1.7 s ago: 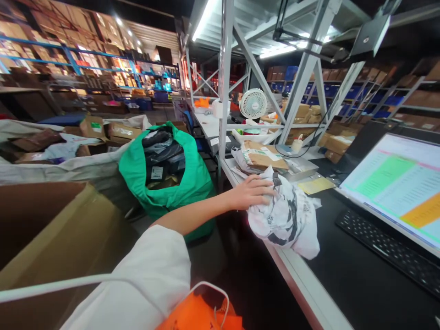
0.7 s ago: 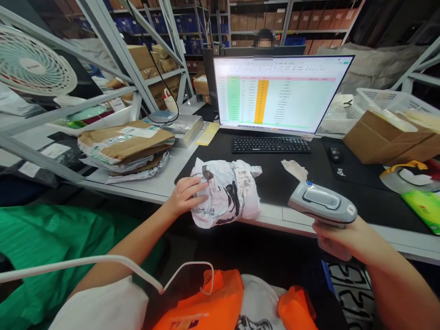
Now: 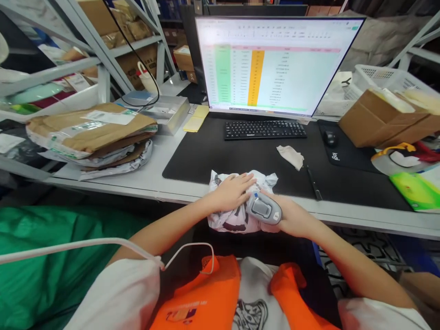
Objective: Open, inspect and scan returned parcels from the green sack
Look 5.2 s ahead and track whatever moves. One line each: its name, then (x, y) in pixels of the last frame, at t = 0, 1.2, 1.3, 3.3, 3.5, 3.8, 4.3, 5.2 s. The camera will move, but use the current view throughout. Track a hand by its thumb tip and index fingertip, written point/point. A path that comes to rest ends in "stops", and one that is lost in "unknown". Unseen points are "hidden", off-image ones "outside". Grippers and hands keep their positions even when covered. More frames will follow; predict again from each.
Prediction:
white printed plastic mailer: (237, 204) (243, 203) (243, 204) (215, 168) (213, 171) (211, 172) (213, 172) (231, 172)
grey barcode scanner: (265, 208) (270, 180) (273, 175) (357, 177) (360, 180) stops
left hand: (249, 192)/(253, 180) (246, 206)/(248, 194) (247, 198)/(249, 192) (200, 154)/(198, 155) (188, 167)/(188, 167) (177, 177)/(180, 176) (178, 177)/(182, 177) (230, 212)/(233, 208)
right hand: (269, 219)/(256, 192) (267, 185)/(259, 183) (268, 188)/(259, 184) (348, 174)/(351, 176) (353, 178)/(361, 186) (299, 151)/(298, 151) (281, 134)/(286, 135) (310, 184)/(316, 181)

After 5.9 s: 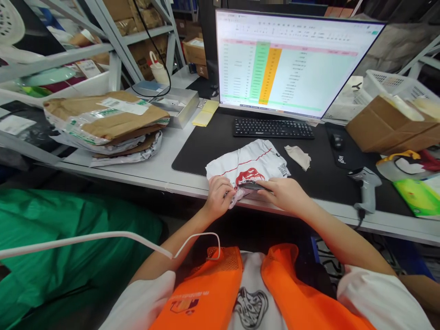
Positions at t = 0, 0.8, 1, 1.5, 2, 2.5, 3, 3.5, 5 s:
white printed plastic mailer: (247, 169) (245, 167) (249, 167) (253, 172) (251, 174) (250, 173) (248, 173) (251, 172) (256, 171)
thin black knife: (253, 186) (308, 172) (308, 172) (308, 172) (312, 178) (320, 168) (262, 192) (300, 170) (316, 182)
left hand: (234, 190)/(233, 193) (245, 172)/(240, 176) (231, 166)/(226, 171) (230, 170)/(229, 167) (236, 185)/(234, 190) (237, 185)/(236, 190) (238, 185)/(236, 190) (242, 185)/(236, 190) (228, 173)/(226, 180)
right hand: (260, 190)/(256, 181) (241, 188)/(240, 180) (241, 190)/(247, 195) (255, 195)/(251, 194) (285, 176)/(279, 173) (317, 177)/(321, 173) (266, 200)/(263, 190) (303, 173)/(303, 169) (255, 201)/(253, 205)

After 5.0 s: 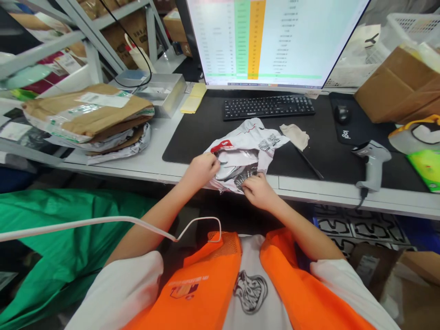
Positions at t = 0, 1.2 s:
white printed plastic mailer: (244, 156) (237, 162)
left hand: (215, 161)/(212, 167) (207, 176)/(209, 162)
right hand: (245, 187)/(243, 191) (238, 154)/(239, 141)

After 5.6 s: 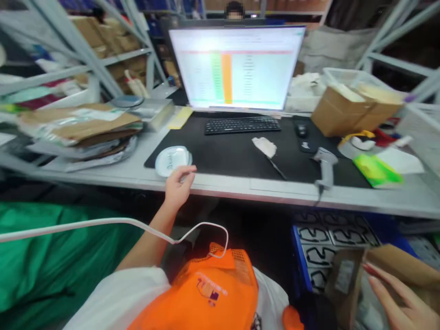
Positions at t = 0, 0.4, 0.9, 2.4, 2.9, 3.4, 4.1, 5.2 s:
clear round pouch with blue trim: (173, 161) (171, 160) (216, 131) (216, 134) (212, 156) (220, 148) (208, 157) (199, 137)
beige adhesive bra: hidden hidden hidden hidden hidden hidden (210, 158) (231, 136)
left hand: (193, 172)/(195, 169) (175, 166)/(169, 160) (205, 130)/(211, 130) (211, 139)/(206, 130) (197, 150)/(210, 146) (207, 140)/(208, 128) (202, 146)/(206, 146) (188, 130)/(191, 127)
right hand: (374, 282)/(365, 271) (228, 182)/(226, 181) (223, 143)/(225, 126) (227, 147)/(225, 148) (230, 143)/(232, 146) (236, 140)/(236, 145) (227, 153)/(229, 156) (231, 139)/(231, 133)

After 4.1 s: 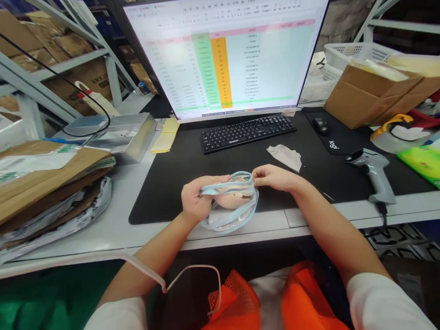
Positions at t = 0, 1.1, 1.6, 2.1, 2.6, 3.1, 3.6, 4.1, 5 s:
clear round pouch with blue trim: (230, 201) (213, 179) (196, 173) (196, 173) (196, 173) (196, 173) (196, 173) (196, 173) (207, 173)
beige adhesive bra: (230, 198) (260, 162) (240, 170) (235, 174) (240, 179) (231, 173) (234, 172) (232, 172) (248, 170)
left hand: (220, 189)/(223, 183) (189, 164)/(193, 159) (219, 189)/(232, 164) (228, 182)/(231, 164) (235, 194)/(237, 166) (201, 163)/(202, 159) (195, 156)/(191, 155) (192, 156)/(188, 153) (216, 188)/(213, 162)
right hand: (250, 183)/(253, 184) (261, 168)/(260, 158) (251, 176)/(247, 174) (229, 197)/(248, 152) (236, 183)/(249, 153) (252, 181)/(242, 174) (252, 182)/(250, 178) (253, 185)/(250, 178) (249, 171)/(248, 157)

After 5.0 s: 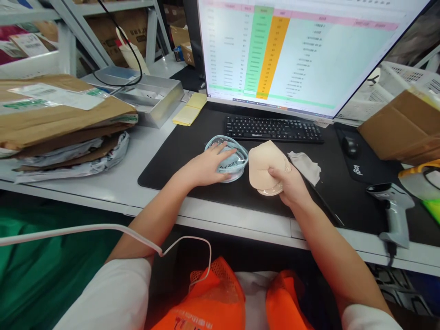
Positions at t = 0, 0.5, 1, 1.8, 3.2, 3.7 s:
clear round pouch with blue trim: (228, 158) (240, 149) (257, 174) (261, 165) (208, 314) (238, 209)
beige adhesive bra: (268, 168) (266, 181) (253, 176) (256, 164) (209, 299) (234, 202)
left hand: (230, 176)/(233, 149) (247, 167)/(243, 146) (256, 182)/(257, 159) (245, 168)/(243, 145) (212, 249)/(230, 237) (208, 172)/(217, 170)
right hand: (270, 169)/(271, 155) (264, 178)/(258, 170) (261, 167)/(258, 157) (258, 171)/(261, 154) (246, 263)/(248, 271) (276, 223)/(272, 239)

